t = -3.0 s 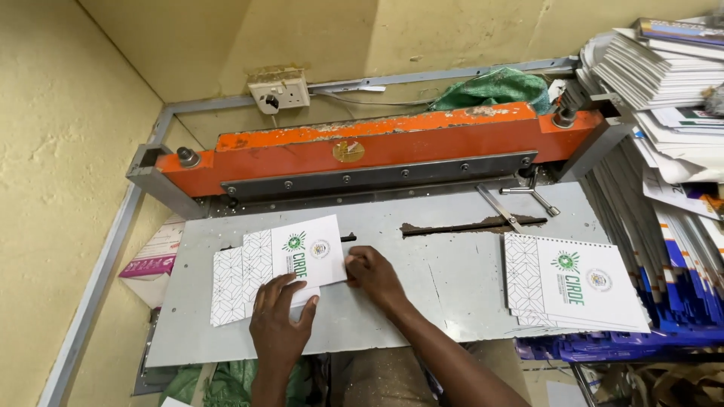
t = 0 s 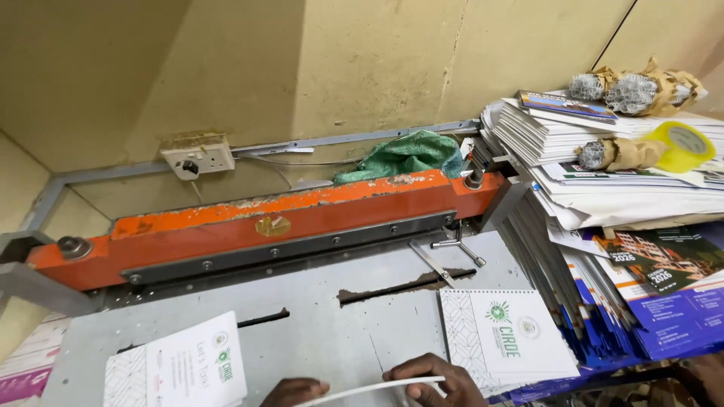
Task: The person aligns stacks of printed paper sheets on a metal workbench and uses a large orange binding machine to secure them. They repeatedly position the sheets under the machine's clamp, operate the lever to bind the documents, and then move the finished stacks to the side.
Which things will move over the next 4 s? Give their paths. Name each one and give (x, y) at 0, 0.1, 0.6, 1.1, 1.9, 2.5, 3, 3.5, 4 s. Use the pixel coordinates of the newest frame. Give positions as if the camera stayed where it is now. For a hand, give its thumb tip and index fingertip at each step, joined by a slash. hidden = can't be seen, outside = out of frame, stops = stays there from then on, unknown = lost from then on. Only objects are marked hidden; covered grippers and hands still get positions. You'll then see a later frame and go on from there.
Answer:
thin batch of white CIRDE front covers: (368, 390) (364, 383) (368, 386) (364, 317) (371, 279) (373, 273) stops
left hand: outside/(324, 388) (317, 399)/(312, 366) (329, 391)/(320, 385) (328, 305)/(325, 302) (324, 310)/(318, 297) (330, 301)/(321, 285) stops
right hand: (406, 389)/(395, 377) (403, 383)/(400, 373) (405, 385)/(411, 375) (424, 343)/(412, 335) (423, 294)/(422, 279) stops

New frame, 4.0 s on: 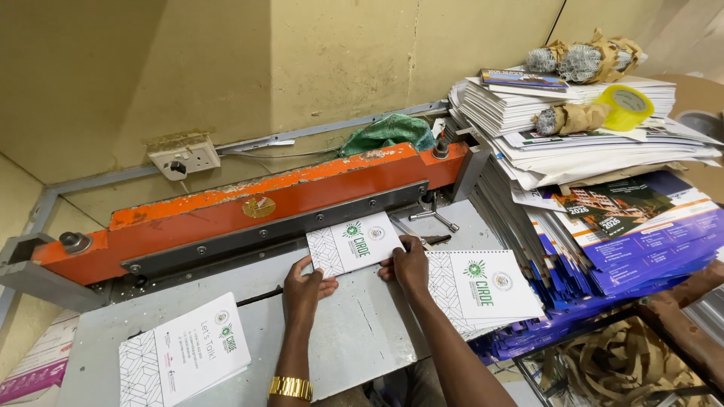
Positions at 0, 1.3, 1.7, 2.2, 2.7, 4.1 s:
thin batch of white CIRDE front covers: (355, 244) (474, 283) (471, 285) (458, 326) hidden hidden
stack of punched CIRDE front covers: (481, 288) (475, 291) (471, 292) (453, 327) (412, 320) (408, 319)
left hand: (319, 271)/(310, 258) (287, 365)/(294, 351) (429, 289)/(415, 268) (406, 303)/(383, 274) (385, 326)/(360, 283) (386, 315)/(373, 310)
right hand: (396, 253)/(397, 243) (518, 292)/(528, 284) (519, 302)/(531, 299) (492, 332)/(506, 308) (443, 330)/(461, 278) (430, 302)/(459, 297)

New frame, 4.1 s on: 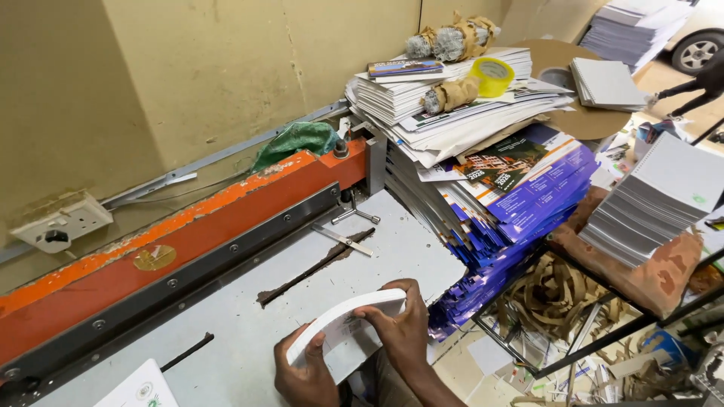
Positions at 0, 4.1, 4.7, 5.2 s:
stack of Let's Talk / 2026 calendar covers: (138, 391) outside outside outside
left hand: (318, 333)/(306, 332) outside outside outside
right hand: (357, 305)/(387, 291) (474, 284)/(468, 273) outside/(195, 385) outside/(330, 376)

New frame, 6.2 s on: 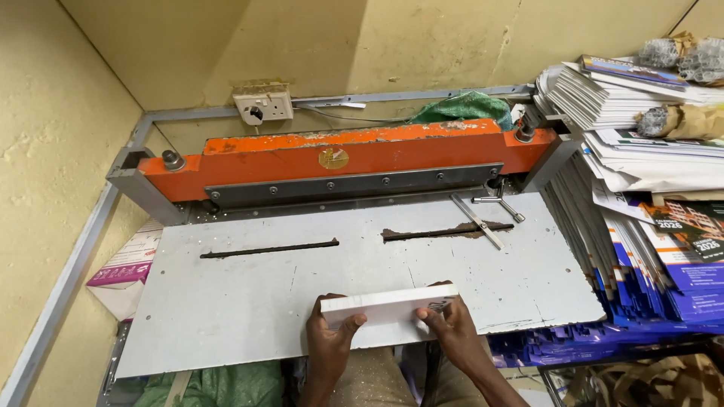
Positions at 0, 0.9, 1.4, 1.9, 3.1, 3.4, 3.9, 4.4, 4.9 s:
stack of Let's Talk / 2026 calendar covers: (388, 313) (305, 295) (281, 288) stops
thin batch of Let's Talk / 2026 calendar covers: hidden hidden hidden (281, 286) (423, 299) (410, 251) (412, 220) (415, 214) (417, 213)
left hand: (364, 315)/(347, 301) (283, 282)/(269, 279) (258, 275)/(247, 275) (187, 300)/(217, 302) (391, 297)/(359, 279) (381, 249)/(371, 240) (375, 247)/(368, 239) (377, 237)/(367, 226) (381, 236)/(370, 222)
right hand: (421, 309)/(426, 305) (327, 329)/(322, 320) (299, 319)/(296, 318) (316, 312)/(301, 311) (461, 307)/(459, 309) (467, 280)/(462, 267) (459, 240)/(453, 232) (459, 228)/(459, 218) (461, 227)/(460, 216)

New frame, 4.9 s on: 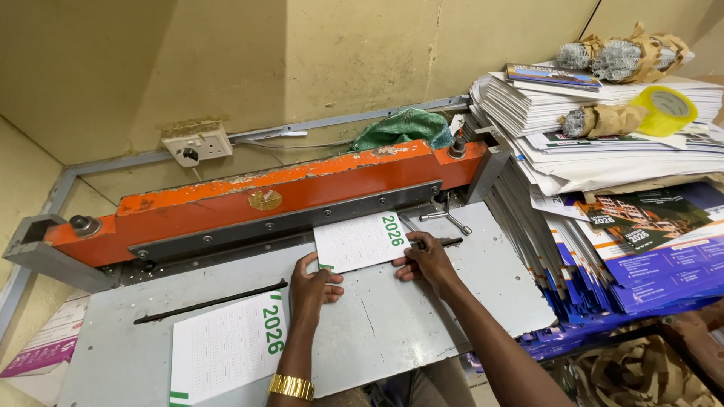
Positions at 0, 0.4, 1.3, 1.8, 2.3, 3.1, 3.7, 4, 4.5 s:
thin batch of Let's Talk / 2026 calendar covers: (362, 242) (362, 242) (361, 244) (359, 278) (343, 282) stops
left hand: (327, 272)/(316, 257) (327, 271)/(317, 257) (326, 278)/(316, 259) (324, 308)/(321, 321) (319, 330)/(316, 320) stops
right hand: (407, 250)/(407, 238) (407, 251)/(407, 238) (408, 254)/(407, 240) (469, 264)/(448, 255) (459, 270)/(448, 257) stops

